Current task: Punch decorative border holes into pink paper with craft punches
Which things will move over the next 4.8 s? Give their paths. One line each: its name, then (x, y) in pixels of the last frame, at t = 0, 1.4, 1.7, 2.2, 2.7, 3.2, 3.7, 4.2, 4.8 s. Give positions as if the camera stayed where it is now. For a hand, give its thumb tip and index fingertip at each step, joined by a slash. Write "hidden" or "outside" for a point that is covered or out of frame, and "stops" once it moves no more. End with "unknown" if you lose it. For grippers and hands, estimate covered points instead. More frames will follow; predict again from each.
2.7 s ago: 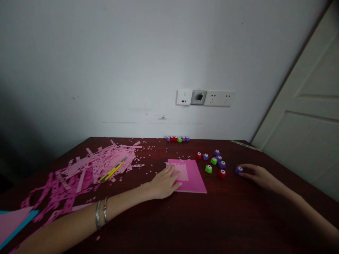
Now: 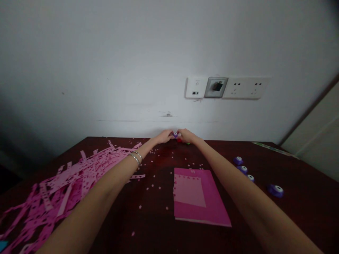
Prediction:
purple craft punch: (175, 135) (193, 172) stops
light pink punched paper: (189, 190) (189, 190) (189, 190) (189, 190) (190, 195) (194, 162) (202, 199) (202, 200) (203, 195)
left hand: (174, 137)/(174, 137) (192, 175)/(190, 169) (188, 174)/(184, 168) (181, 185)/(181, 176) (181, 182)/(180, 180) (182, 159)/(181, 160) (188, 172)/(187, 172) (189, 180)/(188, 181) (188, 176)/(188, 179)
right hand: (178, 138)/(177, 135) (197, 174)/(194, 169) (197, 176)/(194, 166) (205, 167)/(202, 163) (206, 166)/(204, 167) (208, 154)/(205, 157) (206, 178)/(206, 181) (204, 181)/(205, 184) (205, 178)/(205, 180)

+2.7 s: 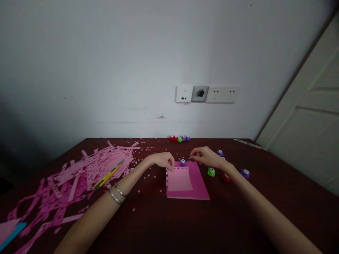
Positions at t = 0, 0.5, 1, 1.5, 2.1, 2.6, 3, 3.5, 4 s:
light pink punched paper: (179, 179) (181, 151) (186, 178) (188, 182) (189, 179) (190, 179) (190, 179) stops
left hand: (173, 171)/(172, 170) (172, 151)/(171, 152) (177, 161)/(177, 162) (179, 168)/(178, 170) (178, 166)/(179, 169) (178, 166)/(179, 168) stops
right hand: (192, 157)/(191, 159) (191, 146)/(190, 149) (191, 165)/(191, 168) (191, 170)/(192, 172) (192, 167)/(192, 170) (193, 167)/(192, 169) (193, 167)/(193, 169) (193, 167)/(192, 169) (192, 165)/(191, 166)

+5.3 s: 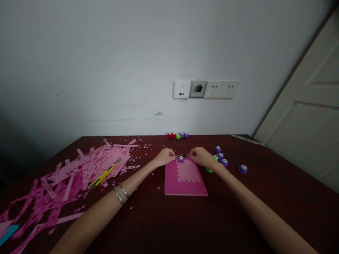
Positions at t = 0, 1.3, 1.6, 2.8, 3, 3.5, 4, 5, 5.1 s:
purple craft punch: (181, 159) (181, 159) (181, 159) (181, 159) (181, 159) (181, 159) (185, 156) (259, 187) (257, 187)
left hand: (176, 157)/(176, 159) (182, 161)/(175, 158) (180, 161)/(175, 157) (180, 160)/(175, 160) (180, 156)/(174, 160) (190, 199)/(187, 179) (187, 202)/(187, 183) (181, 205)/(182, 179) (177, 191)/(177, 170)

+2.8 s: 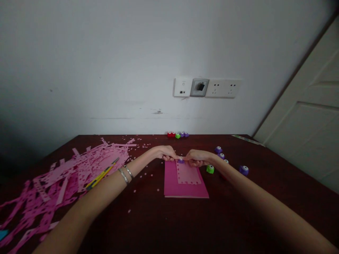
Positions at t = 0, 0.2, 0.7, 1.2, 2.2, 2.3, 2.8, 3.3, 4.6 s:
purple craft punch: (181, 161) (181, 161) (181, 160) (185, 156) (261, 189) stops
left hand: (180, 161)/(175, 161) (180, 156)/(174, 160) (190, 202)/(188, 181) (188, 206)/(188, 184) (181, 209)/(182, 182) (177, 194)/(177, 171) (165, 140)/(165, 143) (175, 137)/(176, 139) (177, 136)/(179, 136)
right hand: (183, 160)/(190, 164) (184, 156)/(192, 161) (183, 163)/(180, 159) (187, 158)/(186, 154) (262, 195)/(259, 184) (262, 188)/(259, 178) (195, 144)/(195, 143) (179, 137)/(180, 135) (179, 137)/(180, 136)

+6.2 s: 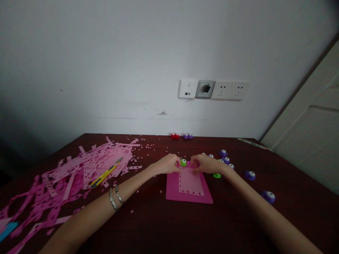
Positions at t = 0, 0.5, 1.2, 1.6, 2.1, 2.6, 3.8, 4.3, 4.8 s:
light pink punched paper: (190, 181) (190, 182) (186, 179) stops
left hand: (181, 171)/(180, 170) (179, 168)/(179, 169) (177, 166)/(175, 168) (177, 165)/(176, 167) (175, 163)/(175, 166) (175, 163)/(175, 165) (182, 175)/(176, 169) (184, 159)/(176, 161) (186, 163)/(179, 164)
right hand: (194, 172)/(195, 168) (190, 168)/(192, 170) (194, 167)/(194, 170) (194, 166)/(194, 169) (193, 163)/(192, 167) (192, 162)/(192, 165) (189, 164)/(182, 160) (187, 158)/(189, 164) (184, 161)/(193, 163)

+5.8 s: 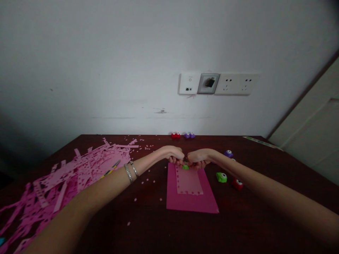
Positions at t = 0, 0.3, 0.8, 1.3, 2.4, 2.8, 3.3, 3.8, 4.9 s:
green craft punch: (185, 167) (185, 167) (185, 167) (186, 164) (237, 206) stops
left hand: (181, 165)/(180, 165) (186, 166)/(180, 167) (191, 198)/(189, 184) (188, 223)/(190, 193) (183, 228)/(189, 196) (169, 152)/(172, 147) (170, 137)/(169, 139) (173, 137)/(173, 136) (176, 133)/(176, 132)
right hand: (186, 168)/(192, 166) (187, 166)/(195, 168) (189, 166)/(185, 160) (190, 166)/(185, 159) (242, 213)/(232, 193) (212, 165)/(207, 161) (177, 141)/(175, 141) (176, 138)/(175, 140) (178, 133)/(176, 133)

